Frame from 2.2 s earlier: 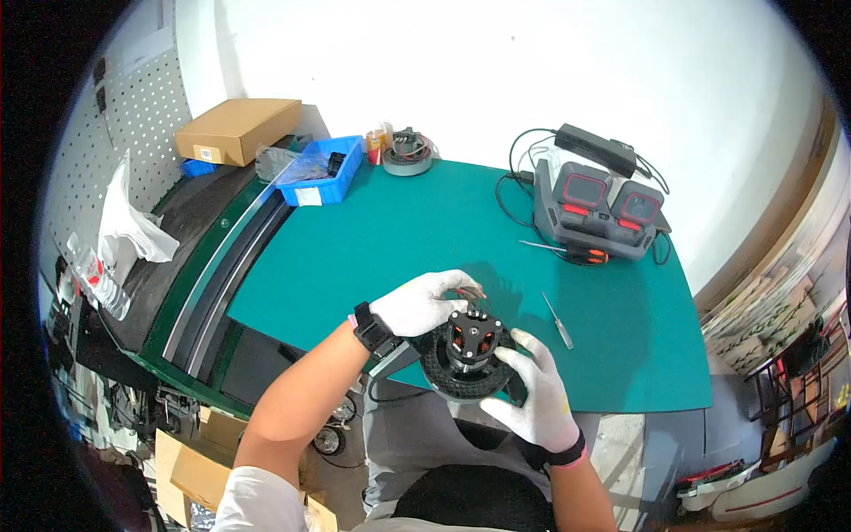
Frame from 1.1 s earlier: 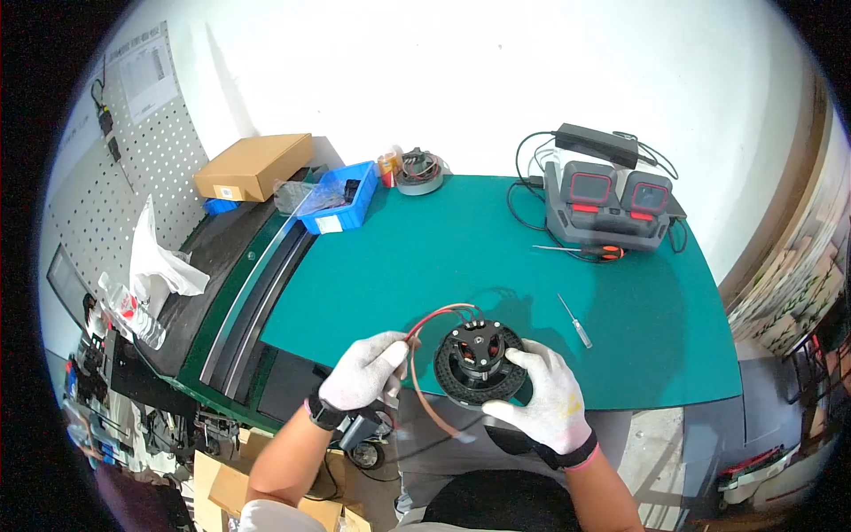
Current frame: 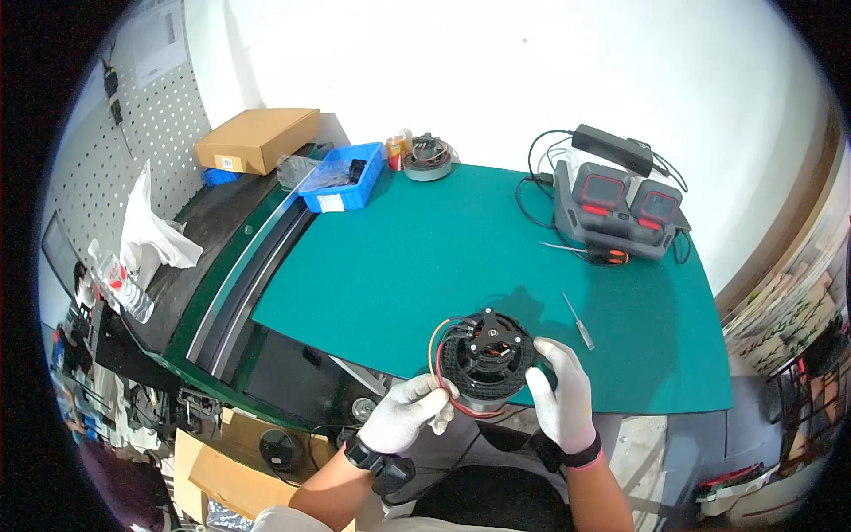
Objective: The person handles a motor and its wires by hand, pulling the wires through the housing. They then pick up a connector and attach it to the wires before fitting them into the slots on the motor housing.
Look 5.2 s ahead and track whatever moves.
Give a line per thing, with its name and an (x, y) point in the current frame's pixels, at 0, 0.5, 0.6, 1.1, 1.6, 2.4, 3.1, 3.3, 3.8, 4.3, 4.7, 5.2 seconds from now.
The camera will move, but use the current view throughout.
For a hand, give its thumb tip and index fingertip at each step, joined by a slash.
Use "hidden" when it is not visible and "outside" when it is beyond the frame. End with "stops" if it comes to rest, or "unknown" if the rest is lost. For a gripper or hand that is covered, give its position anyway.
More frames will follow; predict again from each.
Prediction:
red, orange and black wire bundle with connectors: (445, 394) (459, 396) (462, 398) (463, 401) (463, 398) (460, 400) (462, 401) (462, 402) (463, 410) (464, 418) (465, 418) (457, 411)
left hand: (442, 391)/(453, 395) (453, 397)/(470, 397) (459, 403)/(471, 401) (434, 359)/(456, 364) (436, 364)/(457, 371) (444, 383)/(465, 389) (453, 397)/(472, 399) (454, 396)/(471, 398) (444, 394)/(462, 396) (435, 390)/(456, 396) (446, 392)/(461, 396) (448, 387)/(449, 389)
right hand: (531, 372)/(539, 348) (457, 427)/(471, 392) (468, 416)/(476, 400) (484, 422)/(485, 413) (475, 412)/(480, 404) (467, 417)/(468, 409) (467, 418)/(472, 414) (461, 416)/(469, 414) (481, 441)/(489, 433) (501, 458)/(508, 446) (506, 455)/(508, 438) (464, 435)/(463, 434)

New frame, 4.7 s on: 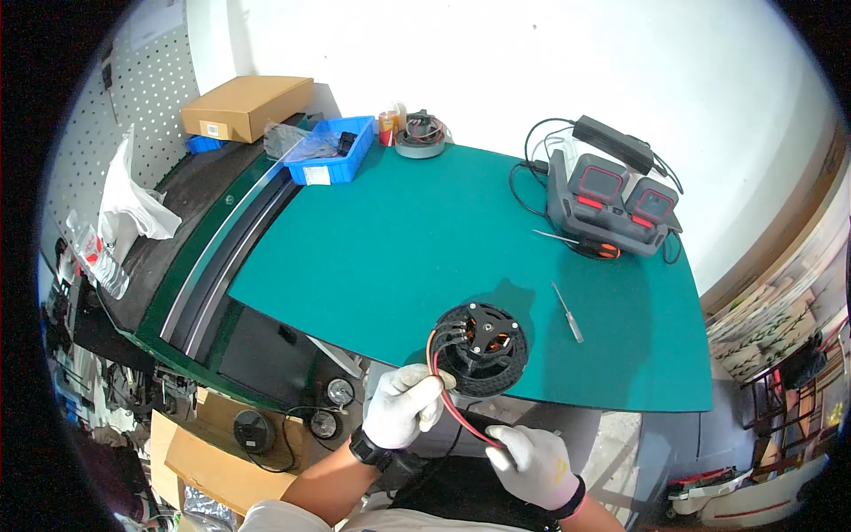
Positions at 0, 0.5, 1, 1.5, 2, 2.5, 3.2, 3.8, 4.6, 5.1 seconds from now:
red, orange and black wire bundle with connectors: (452, 408) (444, 401) (443, 404) (446, 405) (447, 407) (437, 403) (424, 418) (423, 417) (420, 415) (419, 410)
left hand: (433, 381)/(449, 385) (435, 376)/(436, 377) (433, 403)/(457, 405) (446, 412)/(458, 408) (448, 408)/(461, 403) (424, 394)/(438, 403) (490, 475)/(504, 457) (473, 463)/(485, 453) (473, 457)/(481, 447) (471, 442)/(475, 443)
right hand: (492, 448)/(495, 431) (450, 426)/(448, 425) (461, 420)/(451, 442) (455, 435)/(470, 416) (479, 441)/(487, 428) (499, 468)/(509, 458) (501, 477)/(513, 472) (526, 481)/(535, 454) (529, 474)/(527, 458) (544, 475)/(535, 450)

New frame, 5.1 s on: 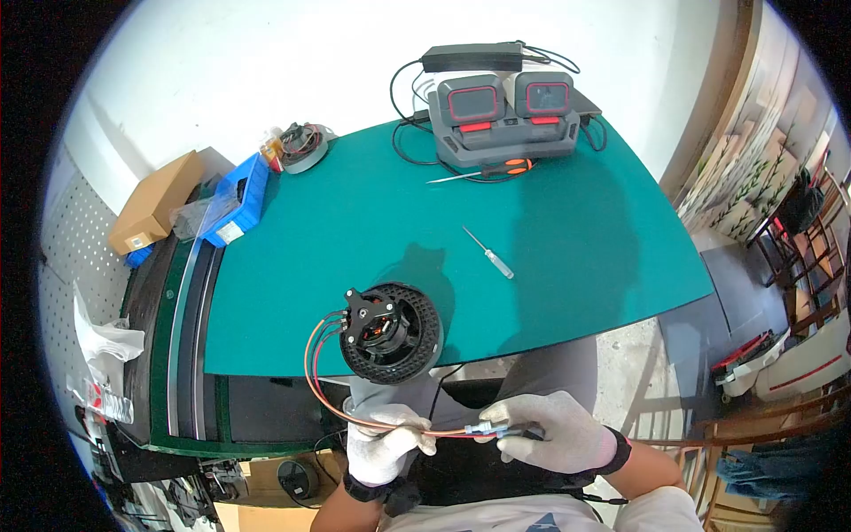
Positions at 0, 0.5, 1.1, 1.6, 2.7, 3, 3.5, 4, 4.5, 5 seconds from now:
red, orange and black wire bundle with connectors: (342, 415) (342, 415) (343, 417) (343, 416) (343, 416) (344, 415) (349, 415) (356, 418) (349, 407) (356, 403)
left hand: (409, 431)/(422, 427) (411, 434)/(419, 427) (413, 437)/(420, 430) (407, 437)/(421, 427) (410, 438)/(422, 433) (417, 438)/(426, 439) (431, 447)/(436, 435) (432, 450)/(440, 436) (328, 402)/(357, 415) (319, 373)/(332, 389)
right hand: (502, 445)/(481, 420) (499, 442)/(480, 419) (502, 439)/(483, 416) (502, 439)/(483, 414) (504, 437)/(485, 411) (504, 437)/(486, 411) (494, 451)/(485, 405) (446, 452)/(443, 442) (441, 456)/(435, 448) (447, 450)/(432, 442)

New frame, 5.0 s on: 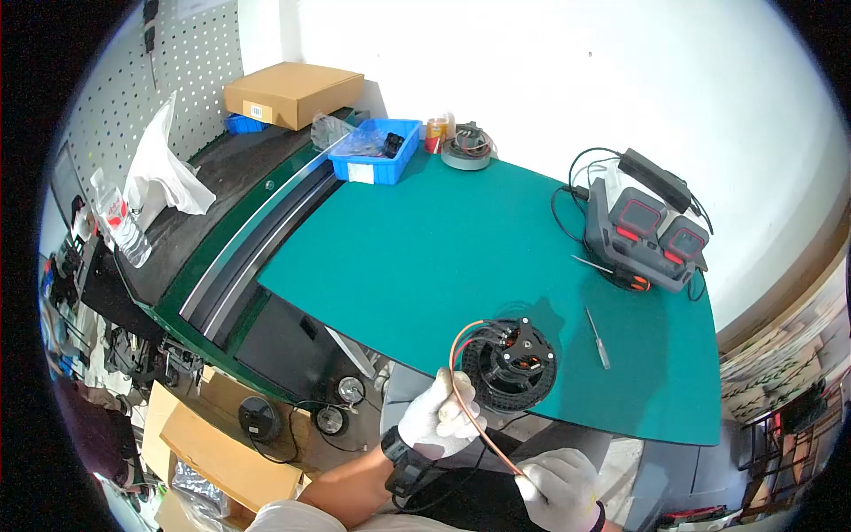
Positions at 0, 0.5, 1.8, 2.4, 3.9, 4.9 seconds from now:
red, orange and black wire bundle with connectors: (469, 415) (478, 414) (480, 414) (494, 423) (478, 424) (480, 392)
left hand: (440, 371)/(454, 393) (454, 398)/(479, 392) (449, 388)/(473, 383) (473, 418)/(498, 417) (456, 416)/(482, 416) (463, 355)/(446, 356)
right hand: (527, 482)/(525, 472) (540, 482)/(543, 477) (542, 478)/(545, 476) (570, 476)/(576, 471) (569, 472)/(574, 466) (568, 426)/(571, 415)

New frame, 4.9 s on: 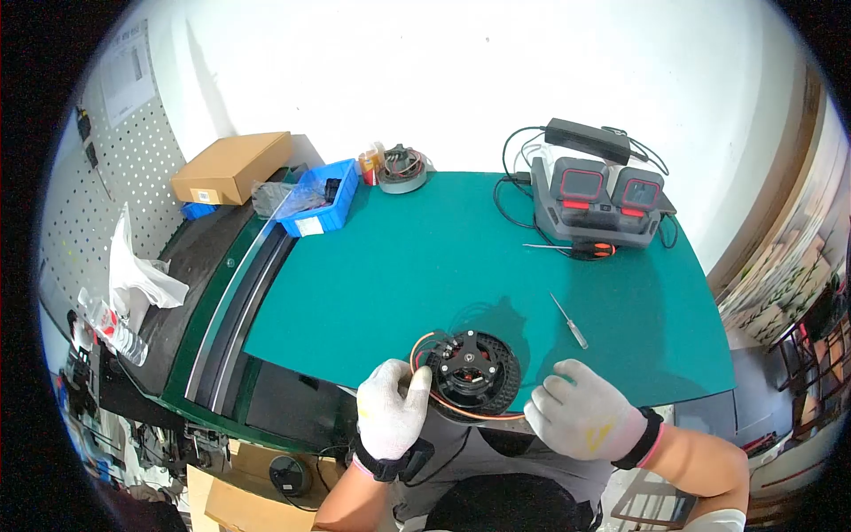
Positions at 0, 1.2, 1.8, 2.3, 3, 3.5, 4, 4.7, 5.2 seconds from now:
left hand: (425, 374)/(412, 379) (477, 432)/(455, 412) (475, 430)/(456, 414) (472, 431)/(457, 415) (478, 433)/(456, 413) (472, 429)/(457, 413) (451, 425)/(461, 405) (471, 419)/(467, 401) (465, 416)/(454, 400)
right hand: (546, 419)/(546, 408) (552, 417)/(548, 400) (525, 455)/(533, 430) (532, 395)/(526, 397) (509, 368)/(509, 343) (503, 373)/(499, 343) (508, 386)/(521, 362) (506, 387)/(529, 357) (503, 386)/(518, 337)

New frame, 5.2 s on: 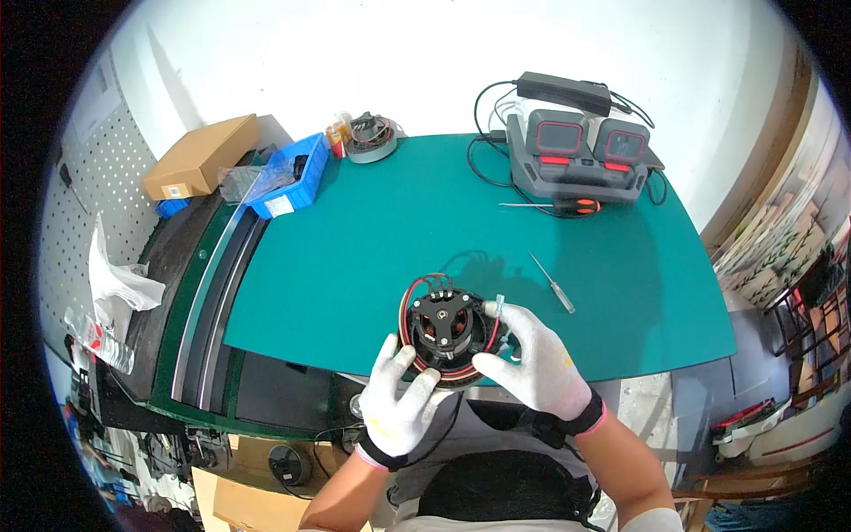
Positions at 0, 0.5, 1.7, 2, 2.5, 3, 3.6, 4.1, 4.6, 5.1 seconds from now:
red, orange and black wire bundle with connectors: (423, 367) (417, 360) (414, 347) stops
left hand: (445, 393)/(430, 377) (457, 395)/(455, 377) (447, 396)/(445, 372) (447, 394)/(449, 372) (464, 391)/(452, 370) stops
right hand: (481, 359)/(495, 304) (477, 362)/(495, 323) (503, 382)/(506, 357) (504, 378)/(503, 351) (502, 339)/(503, 327) (494, 331)/(501, 316) (496, 357)/(490, 322) (494, 347)/(494, 316) (483, 374)/(490, 317) (477, 363)/(493, 322)

